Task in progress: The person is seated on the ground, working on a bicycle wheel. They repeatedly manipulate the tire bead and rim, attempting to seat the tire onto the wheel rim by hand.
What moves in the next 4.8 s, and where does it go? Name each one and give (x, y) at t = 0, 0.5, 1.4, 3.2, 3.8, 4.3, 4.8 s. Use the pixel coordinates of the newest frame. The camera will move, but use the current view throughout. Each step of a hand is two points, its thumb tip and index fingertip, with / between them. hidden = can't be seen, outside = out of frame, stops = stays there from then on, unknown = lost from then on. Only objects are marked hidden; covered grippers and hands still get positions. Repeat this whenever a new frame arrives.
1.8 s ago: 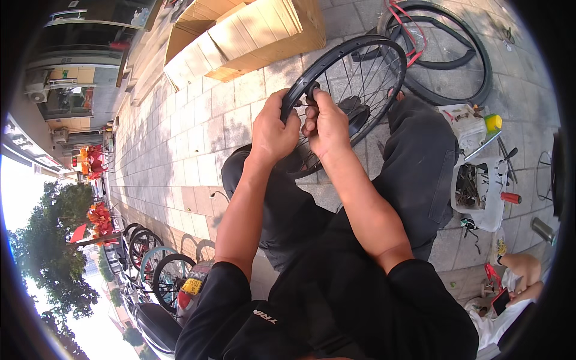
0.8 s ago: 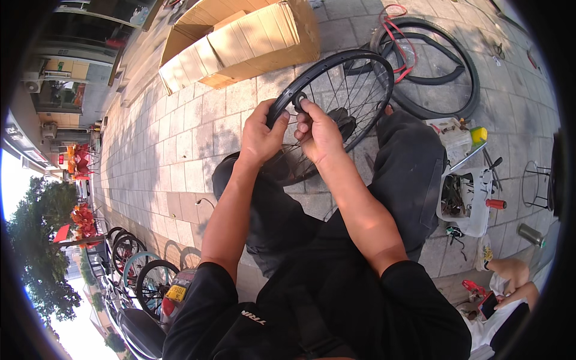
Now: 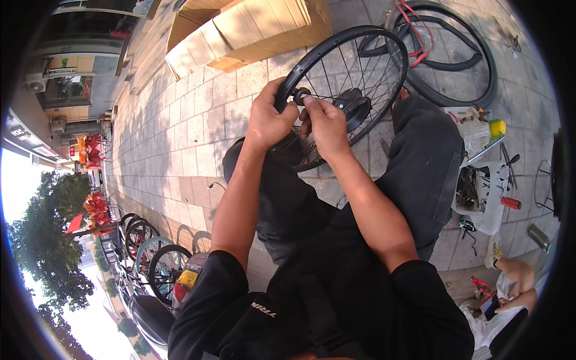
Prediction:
black spoked bicycle wheel: (347, 101) (349, 102) (348, 100) (349, 102) (354, 108) stops
small round black spoke wrench: (301, 95) (302, 94) (298, 96) (304, 98) (313, 116) (313, 120) (313, 124)
left hand: (292, 103)/(288, 80) (295, 104)/(288, 83) (296, 104)/(287, 83) (300, 104)/(289, 85) (311, 121)/(300, 101) (309, 118)/(297, 103) (312, 134)/(304, 104)
right hand: (308, 97)/(299, 107) (306, 98)/(297, 108) (311, 95)/(300, 103) (313, 96)/(303, 109) (313, 103)/(309, 118) (325, 112)/(317, 120) (313, 111)/(309, 124)

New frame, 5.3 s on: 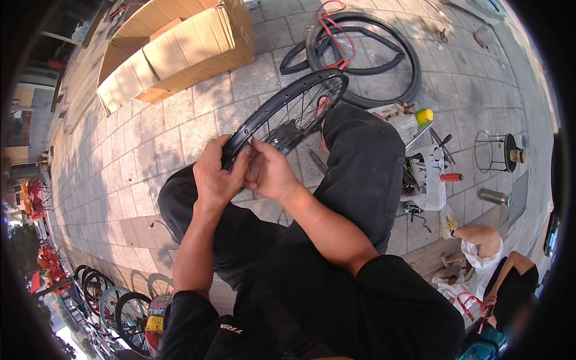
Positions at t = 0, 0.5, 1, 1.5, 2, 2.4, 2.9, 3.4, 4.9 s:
black spoked bicycle wheel: (284, 131) (284, 128) (286, 129) (280, 131) (276, 130) (276, 129) (275, 121) stops
small round black spoke wrench: (242, 146) (244, 145) (246, 145) (246, 141) (249, 137) (247, 129) (244, 118) (243, 127) (250, 128)
left hand: (246, 150)/(230, 137) (243, 147)/(228, 134) (242, 151)/(230, 135) (241, 154)/(232, 126) (247, 146)/(232, 125) (242, 140)/(231, 123) (239, 126)/(228, 108) (235, 144)/(226, 127) (233, 147)/(227, 139)
right hand: (256, 134)/(246, 150) (254, 138)/(242, 153) (248, 136)/(243, 155) (247, 133)/(242, 145) (254, 128)/(249, 140) (252, 130)/(243, 141) (253, 123)/(241, 129) (251, 125)/(244, 139) (255, 122)/(249, 134)

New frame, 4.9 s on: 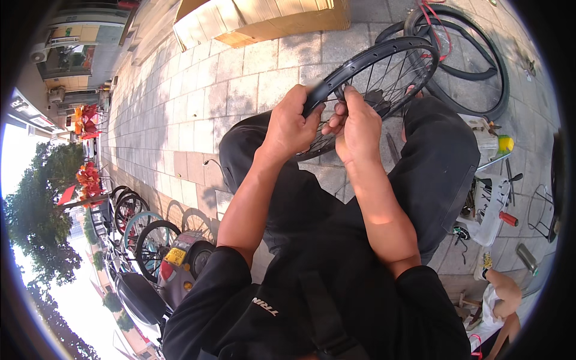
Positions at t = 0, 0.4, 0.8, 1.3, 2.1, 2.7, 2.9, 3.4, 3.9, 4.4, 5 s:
black spoked bicycle wheel: (371, 95) (366, 93) (364, 92) (359, 91) (358, 94) (361, 95) (365, 95) (368, 100) (372, 99) stops
small round black spoke wrench: (342, 92) (329, 81) (320, 73) (305, 85) (304, 90) (307, 92) (311, 97) (316, 103) stops
left hand: (318, 106)/(314, 97) (310, 99)/(308, 86) (301, 91)/(301, 77) (292, 96)/(296, 76) (300, 99)/(298, 81) (306, 104)/(298, 84) (314, 108)/(308, 82) (312, 112)/(306, 80) (322, 103)/(309, 94) (324, 114)/(313, 85) (328, 101)/(312, 85)
right hand: (348, 87)/(339, 98) (337, 85)/(327, 90) (324, 74)/(314, 79) (309, 88)/(303, 96) (306, 96)/(298, 101) (320, 90)/(306, 100) (316, 86)/(306, 99) (319, 89)/(316, 104) (336, 95)/(322, 107) (319, 94)/(314, 105) (339, 89)/(325, 107)

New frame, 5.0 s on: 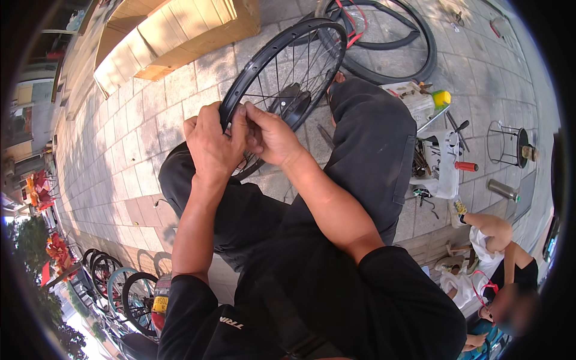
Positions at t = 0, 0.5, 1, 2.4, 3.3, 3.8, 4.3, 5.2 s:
black spoked bicycle wheel: (287, 96) (289, 97) (291, 97) (285, 98) (278, 96) (284, 94) (272, 98) (275, 98)
small round black spoke wrench: (237, 120) (238, 116) hidden hidden (230, 104) (235, 102) (225, 113) (225, 111)
left hand: (242, 115)/(222, 105) (239, 124)/(222, 97) (238, 119)/(225, 108) (240, 118)/(224, 104) (222, 128)/(207, 104) (221, 130)/(210, 98) (210, 124)/(201, 93) (220, 119)/(204, 95)
right hand: (251, 100)/(242, 122) (235, 102)/(235, 117) (248, 101)/(244, 125) (248, 98)/(244, 117) (236, 104)/(229, 111) (243, 102)/(237, 111) (229, 113)/(227, 124) (233, 113)/(223, 132)

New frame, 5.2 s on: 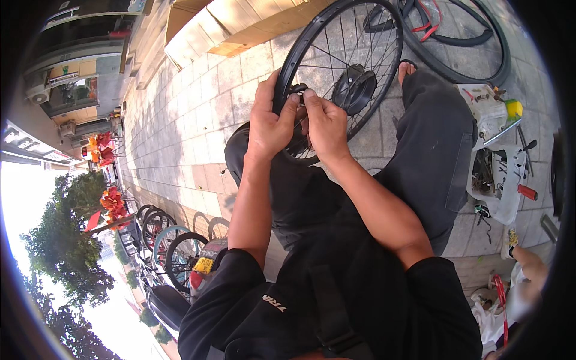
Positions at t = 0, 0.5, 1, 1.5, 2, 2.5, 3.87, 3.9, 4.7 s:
black spoked bicycle wheel: (350, 83) (347, 82) (352, 88) (348, 82) (342, 82) (351, 71) (334, 80) (339, 86) (349, 87)
small round black spoke wrench: (299, 90) (296, 88) hidden hidden hidden hidden hidden hidden (310, 103)
left hand: (294, 98)/(278, 73) (292, 97)/(277, 73) (302, 104)/(288, 78) (318, 94)/(300, 85) (325, 107)/(309, 86) (338, 98)/(319, 86) (321, 105)/(303, 90) (320, 106)/(301, 91) (307, 108)/(294, 95)
right hand: (307, 93)/(296, 111) (308, 84)/(300, 100) (305, 86)/(302, 101) (331, 89)/(318, 99) (330, 81)/(341, 99) (350, 86)/(340, 97) (333, 85)/(321, 104) (333, 88)/(323, 105) (315, 88)/(310, 109)

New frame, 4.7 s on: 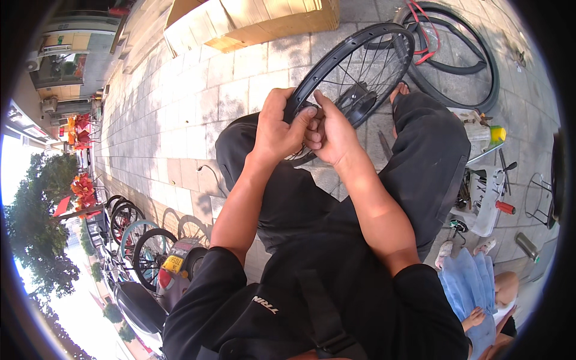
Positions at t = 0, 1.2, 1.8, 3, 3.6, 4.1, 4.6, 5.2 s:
black spoked bicycle wheel: (353, 95) (361, 96) (352, 95) (348, 95) (348, 96) (354, 97) (366, 102) (368, 113)
small round black spoke wrench: (311, 106) (322, 85) (318, 94) (296, 93) (294, 92) (301, 93) (311, 98) hidden
left hand: (309, 110)/(297, 95) (302, 100)/(298, 84) (290, 104)/(287, 82) (293, 96)/(282, 77) (292, 98)/(280, 78) (296, 92)/(284, 78) (312, 102)/(299, 90) (318, 143)/(313, 121)
right hand: (318, 93)/(310, 112) (329, 80)/(322, 88) (322, 95)/(308, 105) (298, 100)/(295, 117) (297, 100)/(294, 114) (308, 94)/(299, 110) (321, 97)/(316, 117) (325, 121)/(324, 136)

